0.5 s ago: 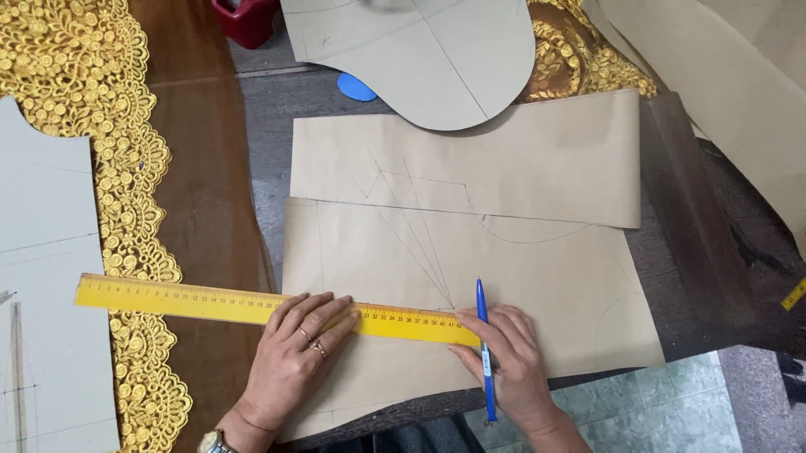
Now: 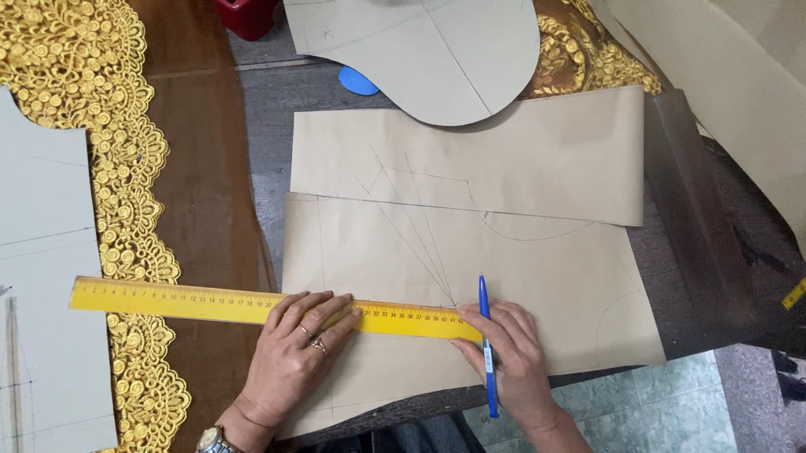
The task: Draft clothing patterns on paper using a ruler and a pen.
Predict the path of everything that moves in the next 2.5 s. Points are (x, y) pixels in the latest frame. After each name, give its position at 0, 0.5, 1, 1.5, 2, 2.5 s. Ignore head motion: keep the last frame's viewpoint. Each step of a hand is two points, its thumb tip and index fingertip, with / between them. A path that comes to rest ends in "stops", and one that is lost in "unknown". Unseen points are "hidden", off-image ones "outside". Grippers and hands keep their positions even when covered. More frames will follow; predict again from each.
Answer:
blue ballpoint pen: (487, 346) (488, 346) (488, 346) (488, 346) (512, 310) (488, 304)
right hand: (453, 339)/(463, 313) (453, 338)/(464, 312) (453, 339)/(463, 311) (453, 340)/(462, 311) (477, 310)/(458, 301) (454, 306)/(441, 307)

